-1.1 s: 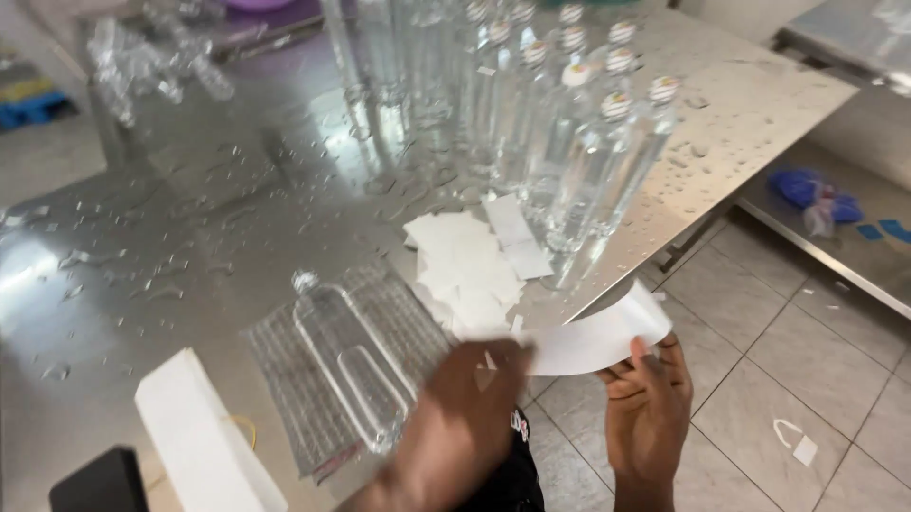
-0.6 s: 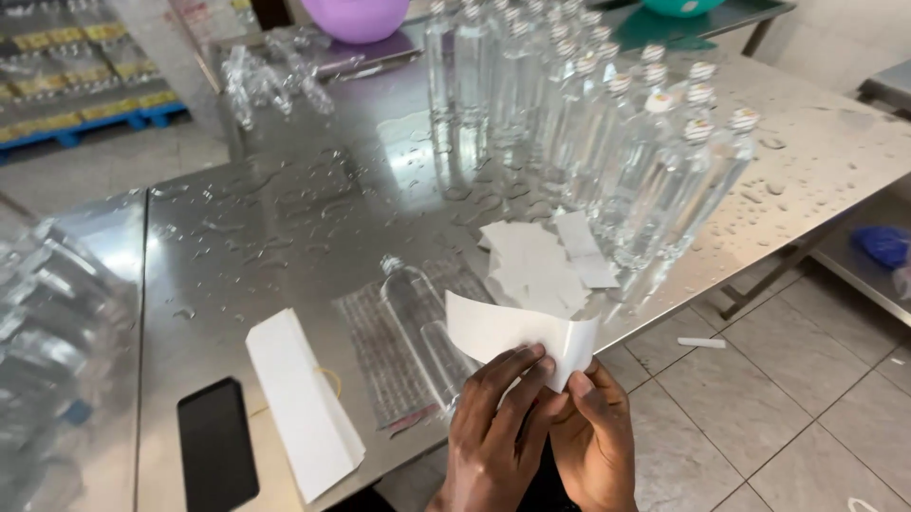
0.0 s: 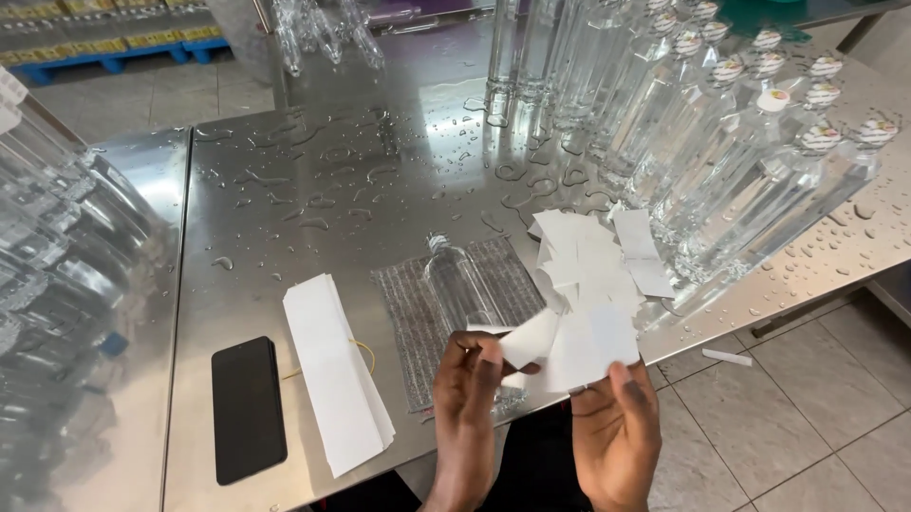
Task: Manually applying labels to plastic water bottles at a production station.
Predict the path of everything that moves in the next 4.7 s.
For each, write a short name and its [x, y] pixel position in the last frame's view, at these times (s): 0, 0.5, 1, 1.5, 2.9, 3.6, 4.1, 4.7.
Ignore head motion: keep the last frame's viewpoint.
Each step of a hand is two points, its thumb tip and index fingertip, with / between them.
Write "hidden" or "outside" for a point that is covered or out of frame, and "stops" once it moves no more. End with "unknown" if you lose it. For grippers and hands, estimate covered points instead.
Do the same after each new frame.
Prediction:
printed white and blue bottle label: [576, 348] [581, 349] [604, 344] [638, 365] [619, 358] [604, 345] [577, 352] [600, 354]
white label backing paper: [538, 341] [518, 334] [546, 345] [609, 367] [554, 348] [522, 310] [519, 315] [525, 307]
left hand: [493, 350]/[506, 355] [468, 339]/[480, 337] [570, 372]/[572, 375] [576, 393]/[574, 371] [550, 375]/[551, 355] [548, 387]/[537, 322] [501, 343]/[518, 370] [529, 358]/[543, 379]
right hand: [621, 374]/[609, 336] [646, 356]/[636, 317] [658, 379]/[652, 339] [638, 390]/[630, 363] [596, 383]/[595, 381] [637, 374]/[615, 348] [638, 359]/[609, 351] [595, 378]/[593, 373]

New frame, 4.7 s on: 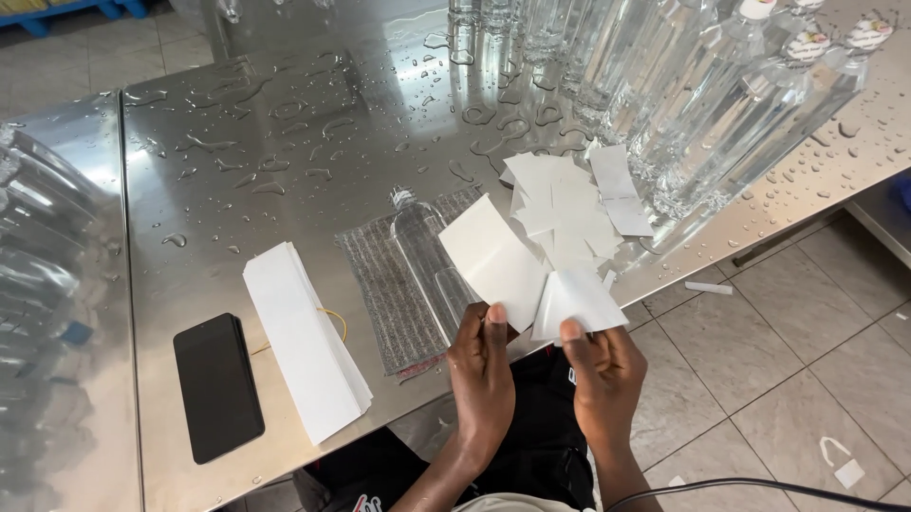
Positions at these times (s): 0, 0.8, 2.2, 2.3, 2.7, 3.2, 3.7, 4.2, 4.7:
printed white and blue bottle label: [572, 304] [603, 300] [416, 295] [392, 298] [489, 375] [426, 276] [440, 233] [439, 237] [435, 240]
white label backing paper: [495, 260] [525, 280] [573, 208] stops
left hand: [498, 315]/[514, 334] [522, 298]/[528, 308] [415, 323]/[404, 273] [424, 334]/[410, 283] [402, 351]/[445, 332] [404, 290]/[404, 279] [405, 244]/[400, 249] [408, 245]/[396, 251] [405, 240]/[390, 242]
right hand: [568, 329]/[567, 324] [635, 319]/[641, 290] [554, 377]/[543, 365] [575, 361]/[558, 326] [517, 349]/[517, 325] [470, 270]/[470, 255] [462, 224]/[474, 212] [464, 219]/[483, 194] [457, 232]/[467, 231]

